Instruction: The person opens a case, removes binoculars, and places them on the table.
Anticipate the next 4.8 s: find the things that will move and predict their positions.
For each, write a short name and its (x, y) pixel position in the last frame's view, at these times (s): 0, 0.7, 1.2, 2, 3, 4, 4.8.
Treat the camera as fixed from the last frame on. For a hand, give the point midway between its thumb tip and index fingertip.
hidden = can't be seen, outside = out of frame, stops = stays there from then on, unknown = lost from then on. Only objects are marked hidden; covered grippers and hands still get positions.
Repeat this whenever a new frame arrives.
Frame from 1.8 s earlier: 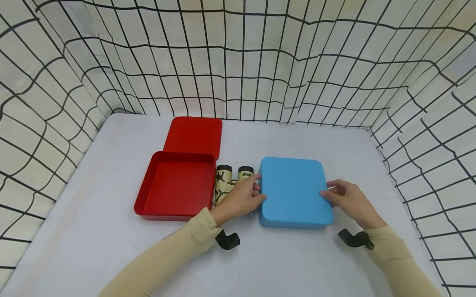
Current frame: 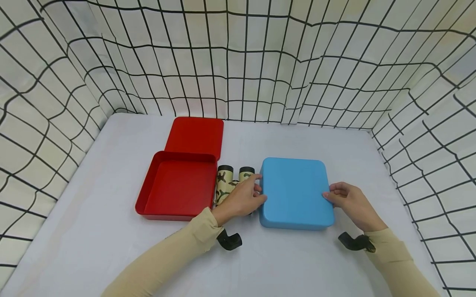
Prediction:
light blue square lid: (297, 191) (297, 189) (297, 188) (296, 184) (293, 177) (296, 165) (296, 157)
left hand: (254, 185) (255, 184) (254, 183) (254, 178) (250, 173) (254, 161) (254, 153)
right hand: (314, 191) (316, 190) (316, 189) (315, 183) (313, 176) (316, 166) (315, 158)

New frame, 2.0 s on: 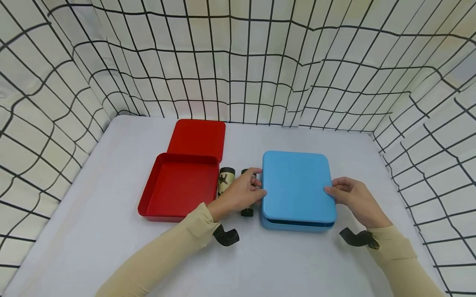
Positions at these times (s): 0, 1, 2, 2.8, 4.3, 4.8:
light blue square lid: (297, 186) (295, 179) (298, 167) (298, 159) (295, 148) (295, 145)
left hand: (255, 180) (252, 175) (255, 163) (256, 155) (256, 144) (257, 140)
right hand: (317, 185) (314, 178) (317, 168) (317, 160) (311, 148) (311, 145)

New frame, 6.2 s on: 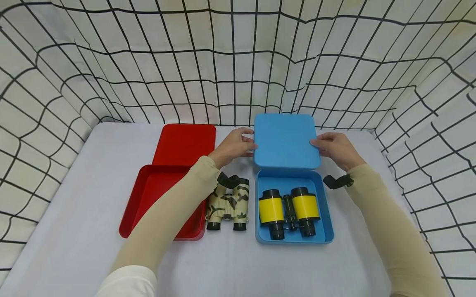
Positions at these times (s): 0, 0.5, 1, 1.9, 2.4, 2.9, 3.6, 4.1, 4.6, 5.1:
left hand: (247, 139) (247, 137) (246, 137) (246, 143) (246, 144) (247, 146) (241, 130) (223, 117) (231, 134) (237, 152)
right hand: (303, 140) (302, 138) (299, 139) (298, 144) (298, 148) (297, 148) (300, 148) (309, 143) (313, 149) (311, 158)

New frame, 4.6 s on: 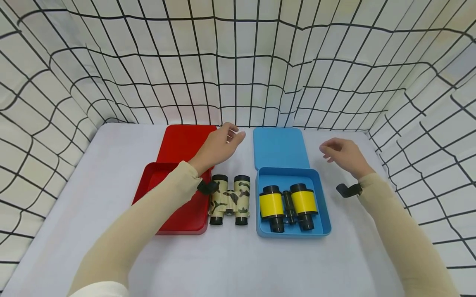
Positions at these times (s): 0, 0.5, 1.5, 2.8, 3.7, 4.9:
left hand: (233, 133) (239, 149) (243, 169) (251, 181) stops
right hand: (311, 147) (309, 156) (300, 175) (279, 199) (275, 203) (275, 209)

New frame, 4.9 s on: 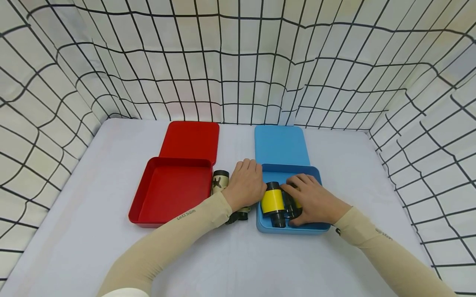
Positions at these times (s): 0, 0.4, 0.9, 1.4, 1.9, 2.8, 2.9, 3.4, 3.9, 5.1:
yellow and black binoculars: (289, 203) (289, 203) (291, 202) (293, 201) (295, 200) (301, 192) (302, 191) (308, 188) (317, 186) (338, 180)
right hand: (275, 205) (275, 206) (278, 205) (281, 204) (282, 203) (286, 195) (288, 194) (294, 190) (303, 188) (326, 182)

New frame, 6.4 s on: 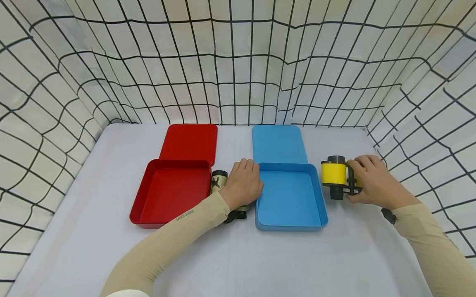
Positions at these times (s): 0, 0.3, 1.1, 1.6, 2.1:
yellow and black binoculars: (350, 177) (351, 181) (348, 187) stops
right hand: (338, 180) (338, 182) (335, 189) stops

